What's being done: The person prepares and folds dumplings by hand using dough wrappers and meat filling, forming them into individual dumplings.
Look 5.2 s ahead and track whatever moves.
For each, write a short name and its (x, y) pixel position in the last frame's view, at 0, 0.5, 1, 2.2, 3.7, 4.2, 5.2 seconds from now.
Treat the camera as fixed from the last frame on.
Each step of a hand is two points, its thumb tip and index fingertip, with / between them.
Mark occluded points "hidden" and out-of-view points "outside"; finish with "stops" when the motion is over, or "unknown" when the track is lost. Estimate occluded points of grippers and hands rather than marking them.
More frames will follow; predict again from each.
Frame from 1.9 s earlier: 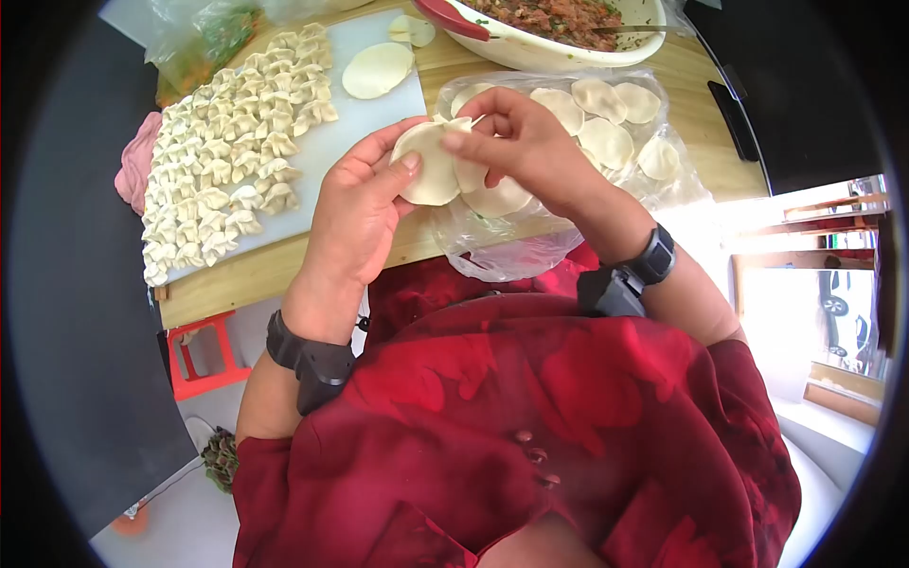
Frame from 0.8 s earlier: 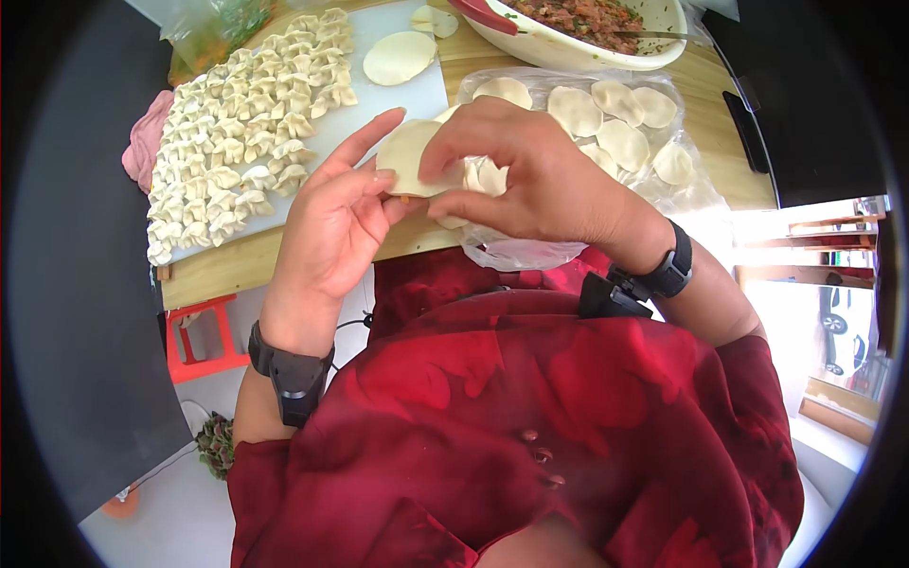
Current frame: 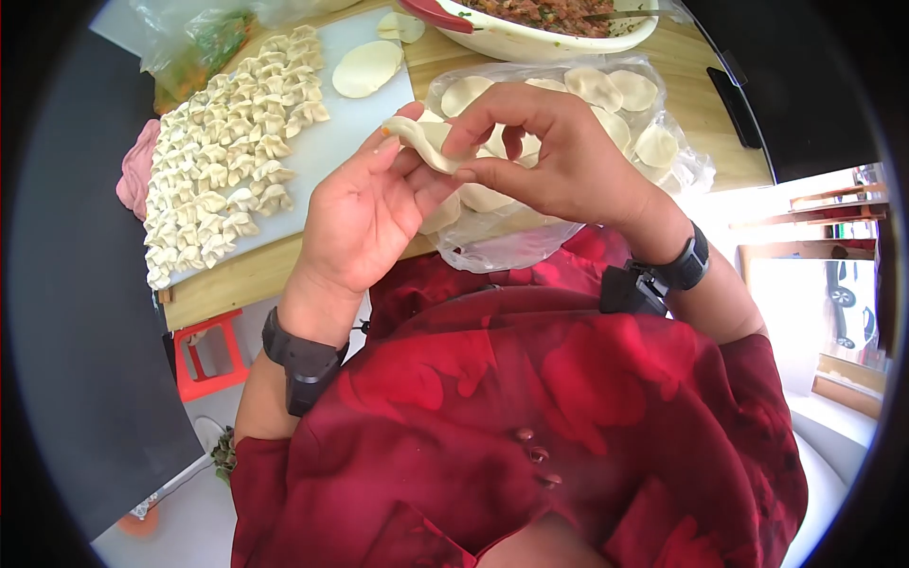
stuck-together dough wrappers: (426, 143) (443, 152) (454, 140) (478, 112) (493, 106) (493, 96) (461, 119)
left hand: (389, 137)/(425, 111) (409, 128)/(443, 114) (450, 142)/(451, 112) (474, 128)/(461, 69) (499, 128)/(503, 78) (482, 111)/(488, 72) (433, 98)/(464, 88)
right hand: (466, 168)/(461, 147) (474, 161)/(473, 155) (480, 134)/(479, 140) (504, 139)/(504, 134) (517, 109)/(512, 119) (499, 118)/(502, 121) (500, 117)/(517, 118)

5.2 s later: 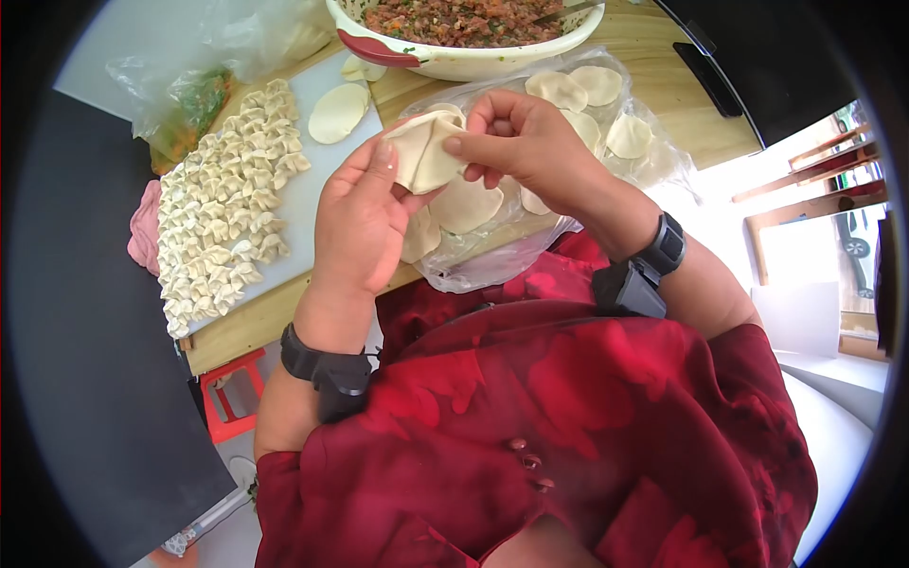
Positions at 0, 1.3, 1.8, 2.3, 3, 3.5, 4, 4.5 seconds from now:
stuck-together dough wrappers: (416, 153) (419, 172) (465, 179) (447, 149) (418, 137) (432, 125) (430, 143) (431, 158)
round dough wrapper: (445, 145) (639, 146) (605, 161) stops
left hand: (385, 140)/(416, 123) (373, 158)/(399, 137) (423, 168)/(452, 147) (416, 153)/(439, 119) (388, 139)/(406, 132) (407, 142)/(424, 123) (403, 149)/(417, 135) (406, 150)/(420, 150)
right hand: (450, 145)/(469, 141) (621, 127)/(619, 126) (617, 139)/(621, 117) (463, 142)/(467, 119) (456, 127)/(467, 124) (447, 123)/(453, 134) (435, 146)/(446, 137) (440, 156)/(448, 150)

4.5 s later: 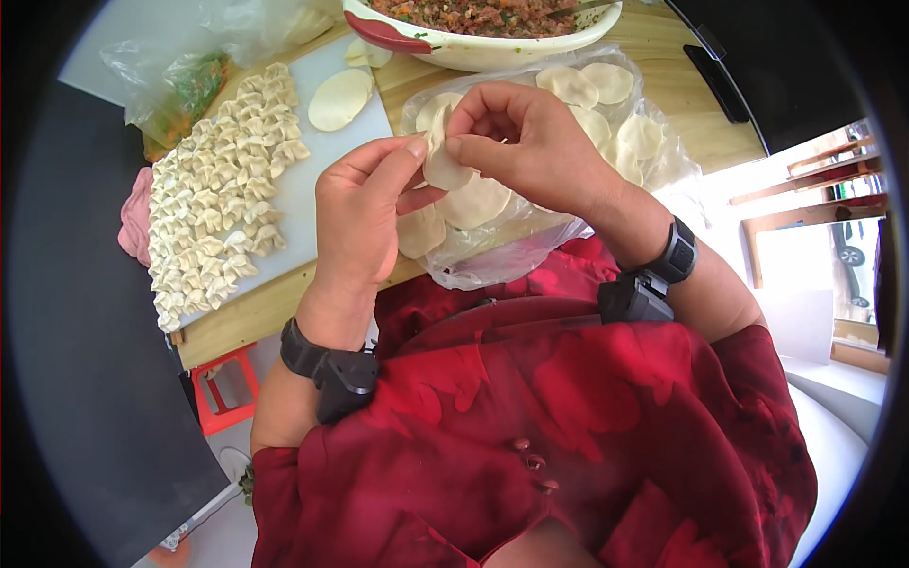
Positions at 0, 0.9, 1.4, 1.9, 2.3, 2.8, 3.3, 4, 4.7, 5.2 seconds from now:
stuck-together dough wrappers: (443, 151) (440, 147) (442, 157) (422, 151) (434, 170) (405, 155) (352, 163) (417, 184) (416, 153) (447, 168)
round dough wrapper: hidden hidden hidden (450, 147) (452, 175) (452, 156) (539, 153) (498, 223) stops
left hand: (417, 142)/(431, 142) (419, 145)/(427, 137) (416, 148)/(424, 142) (395, 143)/(395, 147) (415, 137)/(409, 133) (367, 138)/(374, 140) (298, 149)/(322, 140) (365, 172)/(391, 144) (373, 155)/(409, 132) (381, 151)/(446, 156)
right hand: (453, 150)/(461, 143) (439, 141)/(450, 142) (451, 129)/(456, 131) (462, 131)/(469, 136) (437, 147)/(456, 147) (456, 150)/(462, 151) (517, 129)/(532, 129) (538, 180)/(544, 168) (452, 170)/(455, 160) (460, 166)/(450, 152)

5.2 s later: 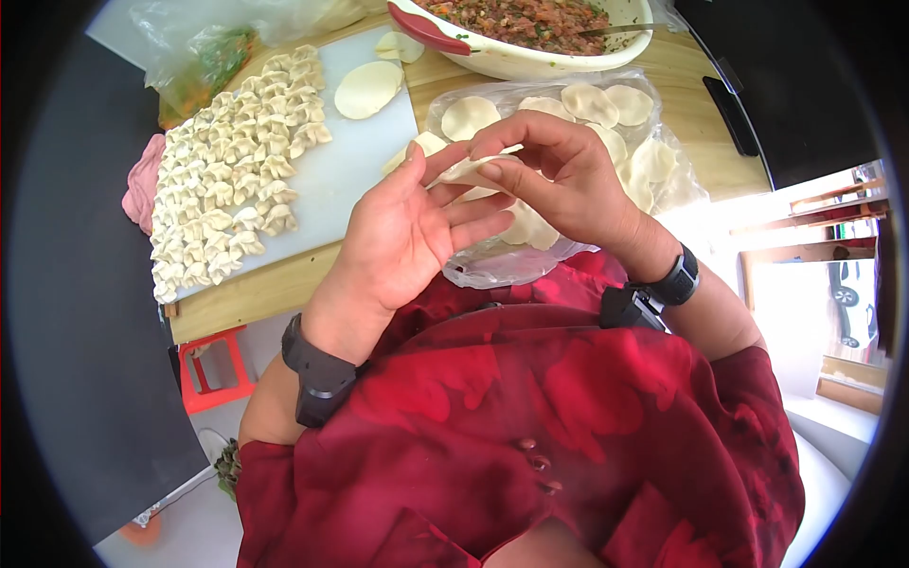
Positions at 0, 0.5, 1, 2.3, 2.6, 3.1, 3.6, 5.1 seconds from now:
stuck-together dough wrappers: (476, 168) (444, 151) (448, 154) (454, 168) (445, 176) (457, 146) (461, 178) (452, 158)
left hand: (413, 143)/(474, 156) (365, 125)/(456, 109) (364, 118)/(458, 93) (440, 151)/(464, 129) (433, 146)/(451, 140) (444, 157)/(458, 122) (447, 160)/(450, 150) (432, 148)/(433, 151)
right hand: (491, 167)/(482, 153) (490, 182)/(492, 160) (447, 168)/(456, 158) (460, 158)/(463, 163) (458, 172)/(465, 168) (460, 150)/(463, 158) (465, 169)/(467, 165) (467, 153)/(479, 146)

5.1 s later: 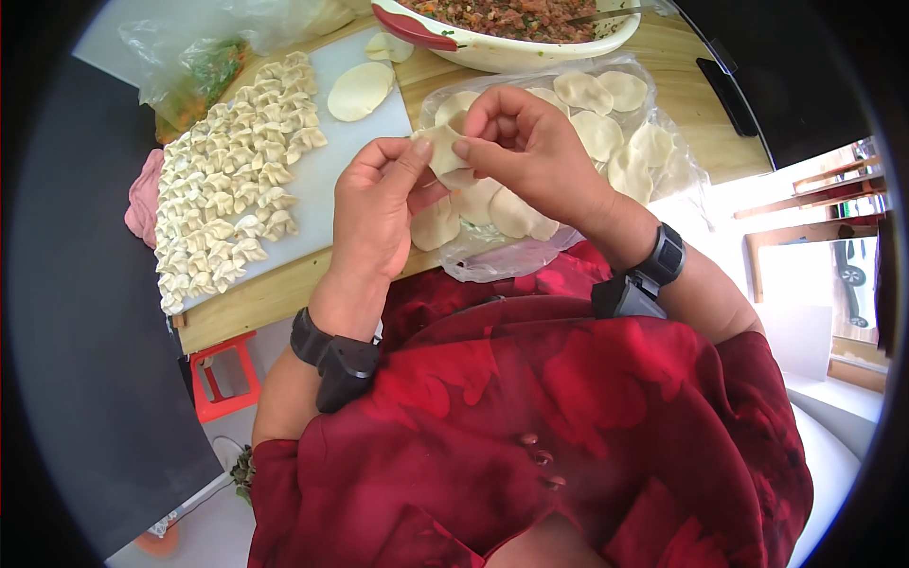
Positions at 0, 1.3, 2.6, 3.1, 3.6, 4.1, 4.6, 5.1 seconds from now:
stuck-together dough wrappers: (445, 153) (451, 163) (445, 157) (441, 157) (399, 158) (388, 153) (426, 156) (424, 160)
left hand: (424, 145)/(426, 148) (431, 143)/(425, 130) (427, 142)/(423, 139) (408, 136)/(412, 134) (336, 137)/(350, 136) (306, 131)/(324, 133) (357, 140)/(378, 132) (360, 143)/(376, 132)
right hand: (458, 147)/(471, 140) (455, 149)/(467, 147) (457, 153)/(481, 150) (439, 149)/(456, 143) (436, 158)/(447, 163) (454, 155)/(457, 152) (464, 124)/(459, 133) (465, 125)/(452, 135)

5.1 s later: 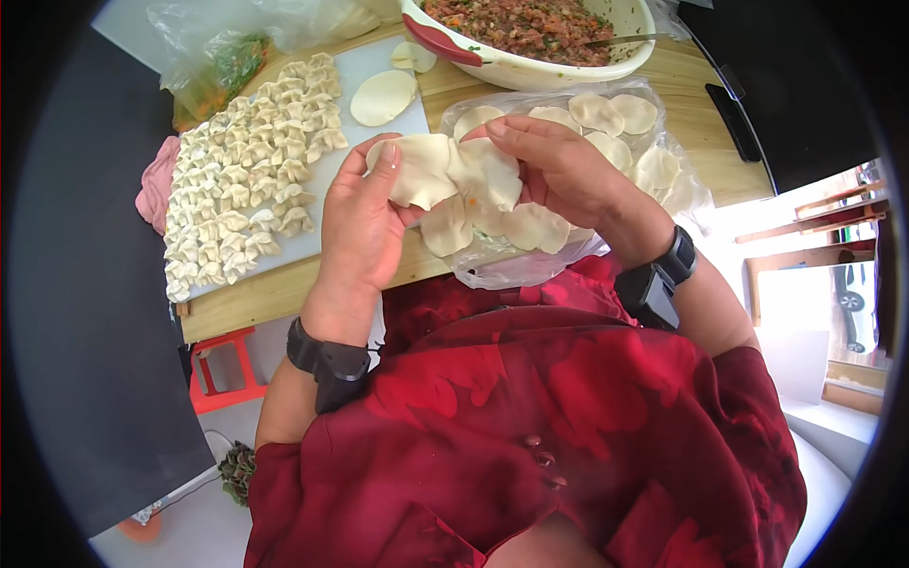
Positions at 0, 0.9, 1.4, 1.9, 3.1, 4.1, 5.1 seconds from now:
stuck-together dough wrappers: (446, 169) (363, 202) (263, 244) (315, 229) hidden hidden hidden
metal filling spoon: (621, 40) (621, 40) (621, 40) (621, 40) (621, 40) (621, 40) (564, 56)
left hand: (386, 148)/(401, 139) (354, 190)/(374, 168) (225, 205)/(260, 244) (287, 199)/(319, 174) (377, 50)/(366, 35) (476, 132)/(468, 111) (452, 97)/(467, 96)
right hand: (488, 139)/(474, 148) (453, 154)/(447, 155) (390, 116)/(394, 67) (480, 169)/(454, 164) (637, 158)/(619, 154) (662, 78)/(661, 77) (604, 53)/(601, 57)

